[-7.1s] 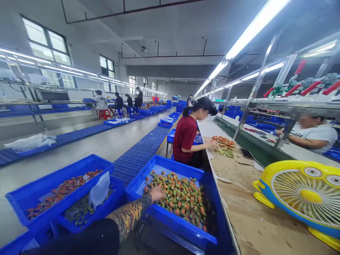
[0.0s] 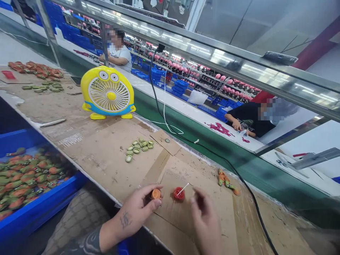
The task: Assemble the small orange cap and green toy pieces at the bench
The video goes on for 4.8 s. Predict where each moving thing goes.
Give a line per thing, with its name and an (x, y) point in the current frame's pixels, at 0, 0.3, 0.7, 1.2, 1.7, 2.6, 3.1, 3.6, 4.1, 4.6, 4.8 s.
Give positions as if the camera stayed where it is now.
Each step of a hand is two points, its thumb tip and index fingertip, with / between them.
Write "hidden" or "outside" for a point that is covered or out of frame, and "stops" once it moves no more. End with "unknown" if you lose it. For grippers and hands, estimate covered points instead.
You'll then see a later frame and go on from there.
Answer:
thin white applicator stick: (183, 189) (182, 189) (185, 190) hidden hidden (169, 200) (169, 199) (184, 192) (183, 193) (172, 197) (172, 196)
left hand: (163, 199)/(161, 188) (166, 206)/(161, 195) (164, 208)/(160, 194) (153, 213)/(161, 199) (162, 214)/(160, 194) (165, 209)/(160, 194) (164, 210)/(161, 195) (165, 204)/(164, 192) (165, 199)/(161, 188) (165, 198)/(160, 191) (164, 198)/(161, 191)
right hand: (190, 196)/(191, 189) (186, 182)/(184, 183) (188, 186)/(186, 187) unknown

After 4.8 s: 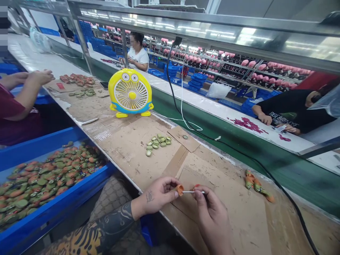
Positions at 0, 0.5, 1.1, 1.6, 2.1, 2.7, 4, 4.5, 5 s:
orange and green toy figure: (178, 190) (175, 184) (175, 188) (176, 190) (176, 187) (176, 188) (160, 195) (150, 192) (139, 188)
thin white applicator stick: (192, 192) (204, 191) (193, 193) (192, 190) (204, 191) (192, 190) hidden hidden hidden
left hand: (184, 192)/(181, 186) (183, 187)/(180, 177) (186, 194)/(179, 184) (187, 196)/(181, 188) (184, 190)/(179, 184) (182, 191)/(179, 186) (162, 195)/(165, 193) (111, 197)/(127, 200) (140, 194)/(145, 180)
right hand: (198, 193)/(193, 192) (208, 189)/(205, 190) (202, 193)/(197, 194) (197, 190)/(192, 190) (209, 188)/(206, 189) (201, 188)/(196, 189) (179, 156)/(180, 153) unknown

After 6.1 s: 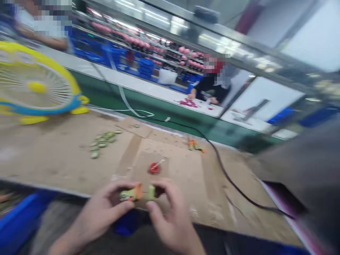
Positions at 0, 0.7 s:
green oval toy base: (151, 192) (139, 199)
right hand: (153, 207)/(152, 184) (146, 205)/(141, 189)

